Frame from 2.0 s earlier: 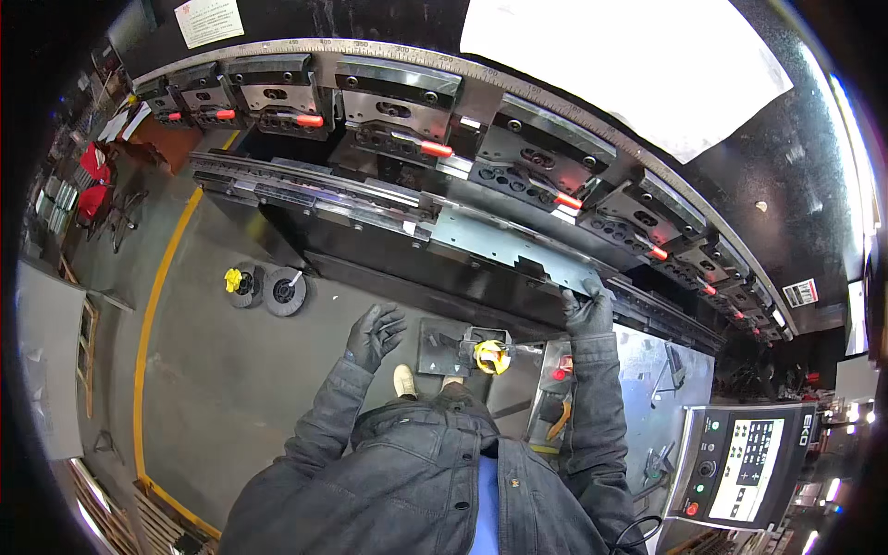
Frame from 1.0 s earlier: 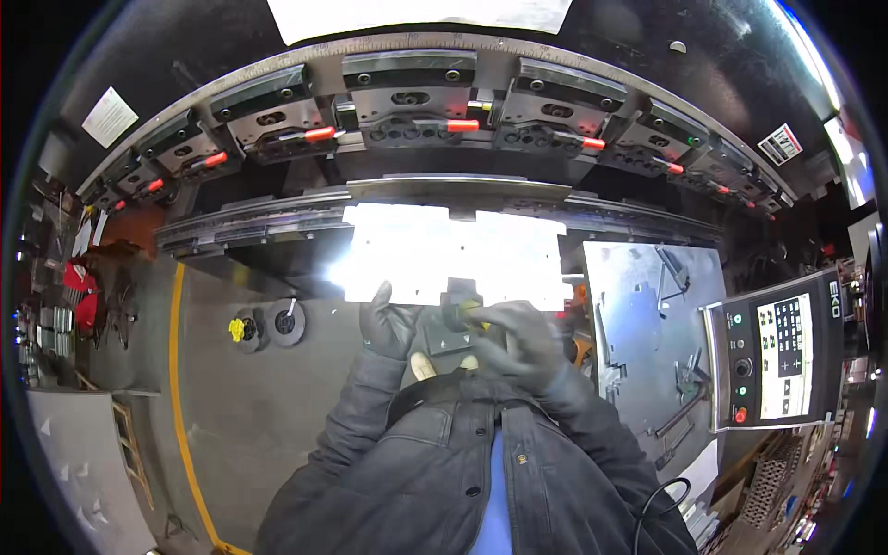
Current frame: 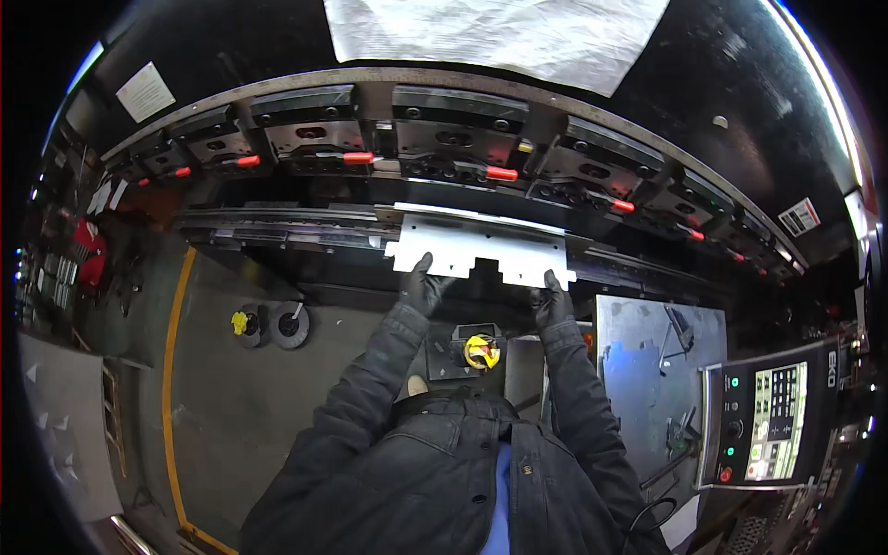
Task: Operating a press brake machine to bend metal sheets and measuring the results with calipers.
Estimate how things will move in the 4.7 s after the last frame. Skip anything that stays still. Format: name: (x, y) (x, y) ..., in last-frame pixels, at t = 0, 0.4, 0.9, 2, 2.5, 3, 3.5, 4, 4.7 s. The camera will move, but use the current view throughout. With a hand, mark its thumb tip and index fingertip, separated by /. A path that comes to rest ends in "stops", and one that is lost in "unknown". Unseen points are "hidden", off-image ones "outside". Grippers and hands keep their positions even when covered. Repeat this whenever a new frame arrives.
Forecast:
notched galvanized metal sheet: (481, 250) (484, 248) (491, 247) (487, 251) (487, 248) (492, 240) (475, 230) (484, 223) (482, 254)
left hand: (424, 248)/(433, 242) (432, 240)/(435, 248) (438, 234)/(440, 243) (437, 237)/(435, 248) (434, 235)/(434, 239) (426, 233)/(431, 232) (401, 284)/(412, 280) (374, 317)/(384, 313) (362, 294)/(358, 268)
right hand: (551, 280)/(542, 284) (546, 274)/(536, 278) (546, 267)/(538, 270) (541, 271)/(534, 272) (547, 252)/(539, 251) (562, 251)/(555, 250) (546, 244)/(543, 217) (548, 247)/(538, 226) (552, 286)/(537, 268)

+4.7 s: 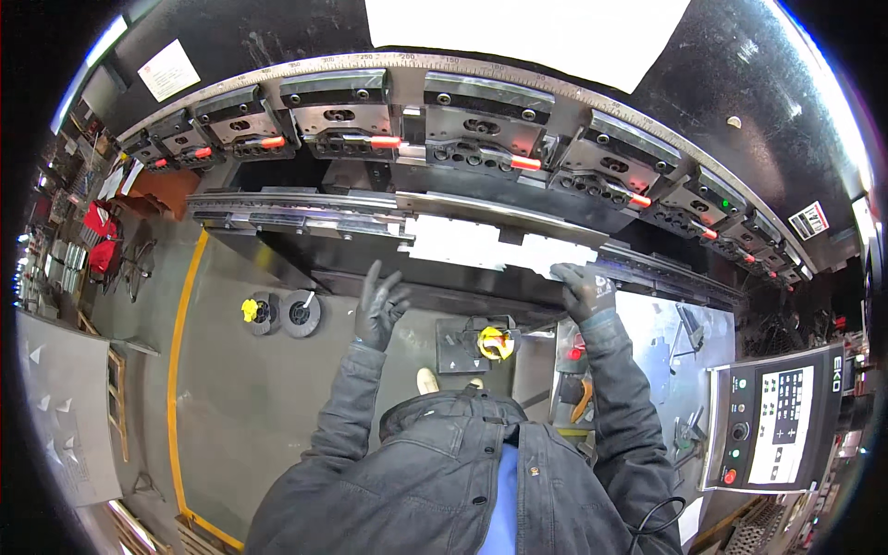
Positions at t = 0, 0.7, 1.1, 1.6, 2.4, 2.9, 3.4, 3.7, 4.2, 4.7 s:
notched galvanized metal sheet: (499, 248) (502, 292) (502, 260) (496, 243) (499, 241) (501, 246) (503, 248) (501, 252) (502, 249) (506, 238)
left hand: (379, 284)/(375, 259) (448, 301)/(456, 280) (448, 258)/(453, 245) (443, 231)/(452, 225) (423, 217)/(417, 219) (429, 219)/(423, 229) (431, 223)/(425, 233) (429, 223)/(423, 233) (418, 216)/(413, 221) (377, 260)/(376, 256)
right hand: (567, 283)/(554, 264) (567, 291)/(572, 259) (578, 306)/(580, 291) (571, 253)/(566, 255) (576, 248)/(570, 253) (578, 248)/(574, 257) (581, 250)/(573, 258) (580, 250)/(573, 259) (592, 255)/(584, 256) (576, 258)/(567, 256)

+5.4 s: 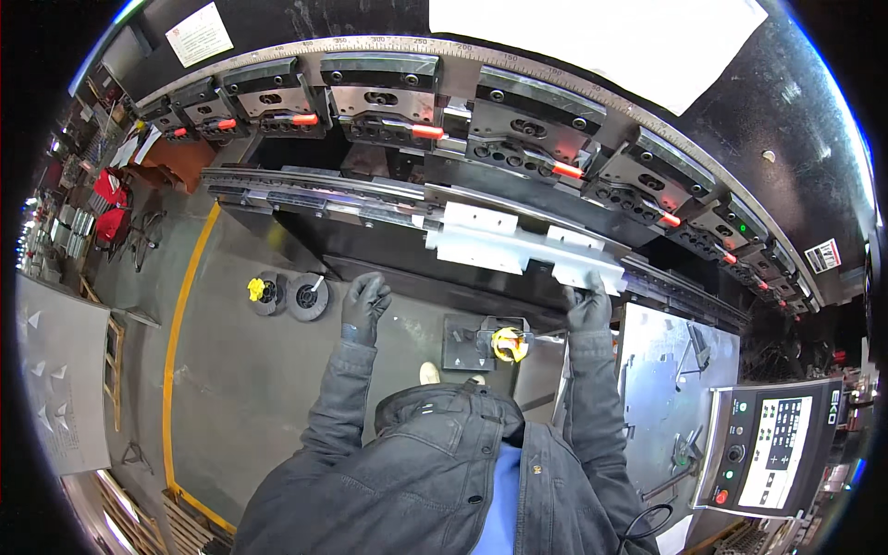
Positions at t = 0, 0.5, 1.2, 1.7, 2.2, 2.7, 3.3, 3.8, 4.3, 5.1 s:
notched galvanized metal sheet: (524, 250) (535, 288) (528, 267) (531, 238) (533, 234) (531, 233) (538, 236) (538, 236) (533, 236) (533, 214)
left hand: (375, 275)/(373, 268) (517, 337)/(526, 299) (459, 261)/(479, 253) (477, 231)/(481, 226) (486, 209)/(485, 209) (481, 211)/(481, 213) (492, 212)/(491, 214) (491, 209)/(490, 214) (481, 204)/(480, 207) (459, 196)/(450, 188)
right hand: (596, 272)/(589, 266) (520, 322)/(521, 302) (596, 308)/(587, 306) (604, 264)/(598, 257) (599, 250)/(595, 245) (603, 247)/(597, 245) (609, 250)/(603, 247) (611, 249)/(604, 247) (604, 245)/(596, 245) (623, 243)/(622, 244)

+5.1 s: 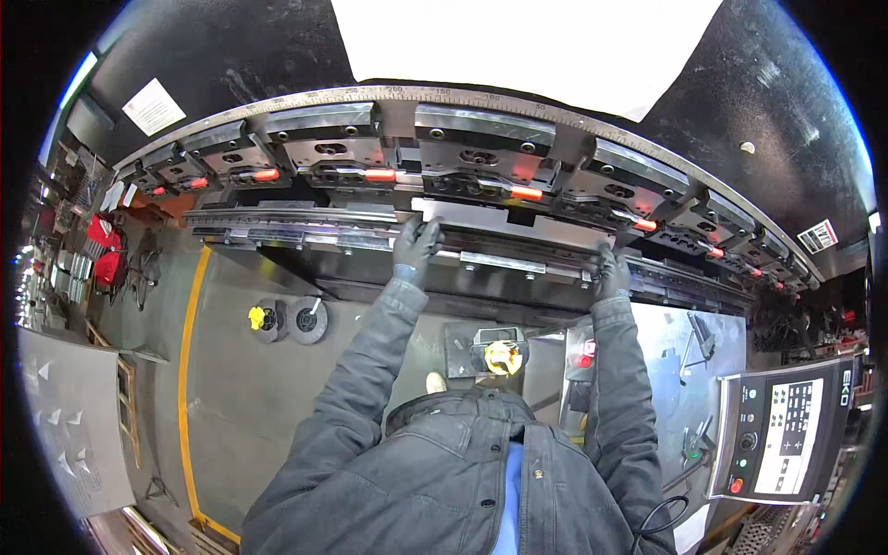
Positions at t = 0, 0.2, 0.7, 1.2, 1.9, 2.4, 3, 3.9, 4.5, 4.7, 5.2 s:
notched galvanized metal sheet: (511, 223) (513, 225) (512, 228) (565, 346) (491, 371) (474, 371) (481, 409) (495, 452) (480, 450) stops
metal bevel protractor: (695, 443) (695, 443) (695, 443) (695, 443) (695, 443) (676, 432) (680, 430) (595, 411) (601, 394) stops
left hand: (433, 217)/(425, 208) (439, 212)/(427, 206) (441, 214)/(431, 208) (460, 285)/(477, 283) (532, 364)/(548, 377) (597, 383)/(610, 397) (526, 360)/(548, 365) (539, 387)/(558, 393) (532, 382)/(554, 397) (541, 395)/(555, 403) (540, 396)/(552, 402)
right hand: (606, 241)/(606, 242) (605, 242)/(607, 243) (609, 242)/(610, 242) (624, 416)/(629, 414) (613, 458)/(630, 435) (678, 438)/(687, 426) (672, 432)/(679, 427) (608, 409)/(608, 397) (614, 396)/(613, 380) (619, 384)/(619, 367) (613, 384)/(614, 366)

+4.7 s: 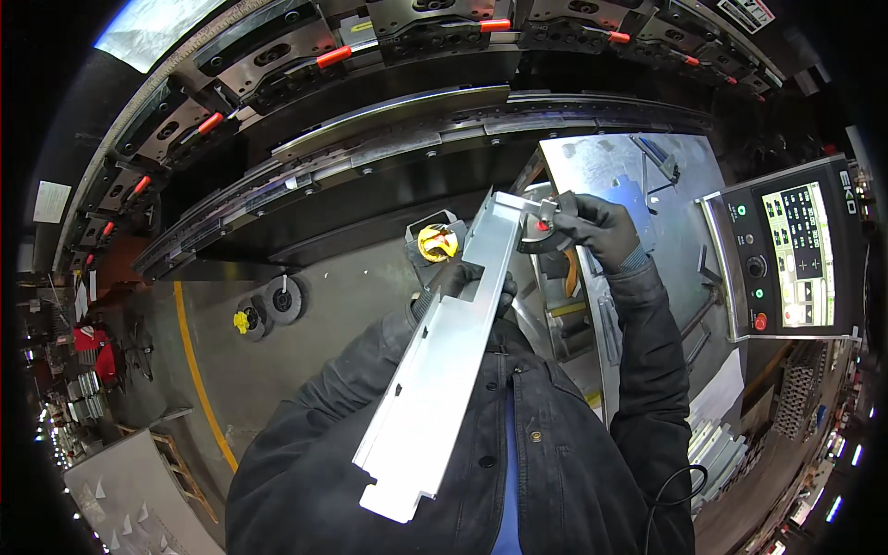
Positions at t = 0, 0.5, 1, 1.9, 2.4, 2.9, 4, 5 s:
notched galvanized metal sheet: (447, 347) (451, 347) (454, 300) (464, 297) (467, 287) (469, 279) (476, 277) (417, 256)
metal bevel protractor: (541, 223) (539, 227) (517, 267) (513, 260) (516, 269) (516, 289) (534, 297) (439, 328)
left hand: (482, 258)/(506, 263) (485, 261)/(506, 264) (480, 244)/(506, 257) (483, 219)/(519, 246) (474, 208)/(509, 226) (452, 207)/(487, 217) (473, 212)/(512, 226) (398, 252)/(393, 241)
right hand: (565, 216)/(561, 198) (560, 219)/(555, 199) (552, 262)/(546, 250) (539, 256)/(533, 244) (541, 264)/(535, 255) (545, 286)/(543, 280) (557, 300)/(551, 285) (483, 302)/(463, 291)

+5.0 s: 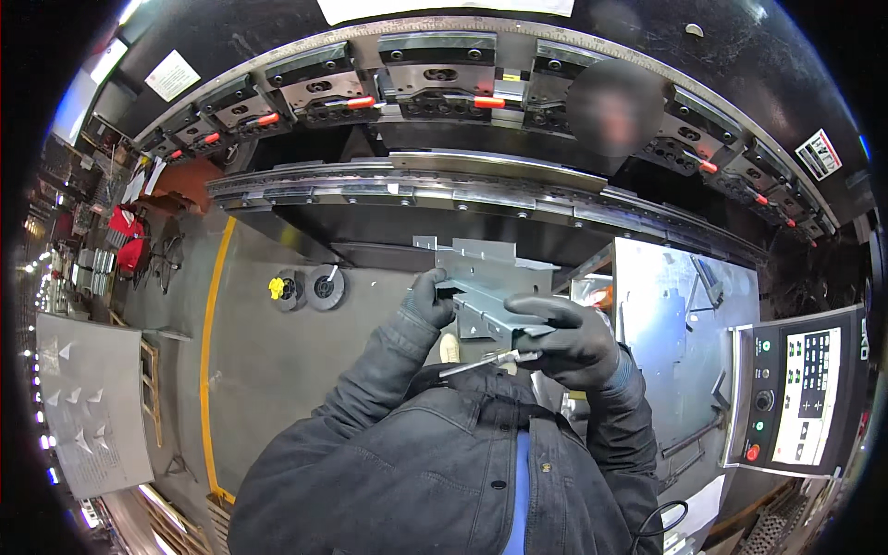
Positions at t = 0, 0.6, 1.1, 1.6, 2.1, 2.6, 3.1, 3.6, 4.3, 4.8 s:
notched galvanized metal sheet: (486, 298) (528, 256) (513, 281) (530, 287) (528, 309) (531, 302) (534, 300) (540, 300) (537, 300) (542, 293)
metal bevel protractor: (493, 362) (555, 267) (623, 235) (643, 228) (639, 239) (629, 256) (621, 261) (596, 296) (592, 294) (586, 316)
left hand: (465, 289)/(463, 277) (491, 332)/(506, 272) (502, 304)/(514, 270) (547, 273)/(567, 253) (545, 238)/(562, 259) (578, 216)/(586, 243) (575, 211)/(585, 245) (573, 205)/(575, 237) (574, 218)/(576, 237) (572, 222)/(575, 231)
right hand: (533, 355)/(523, 339) (585, 270)/(582, 256) (644, 253)/(650, 241) (660, 229)/(665, 212) (658, 240)/(661, 219) (646, 256)/(648, 236) (643, 262)/(642, 251) (615, 294)/(615, 279) (611, 295)/(607, 284) (609, 315)/(604, 308)

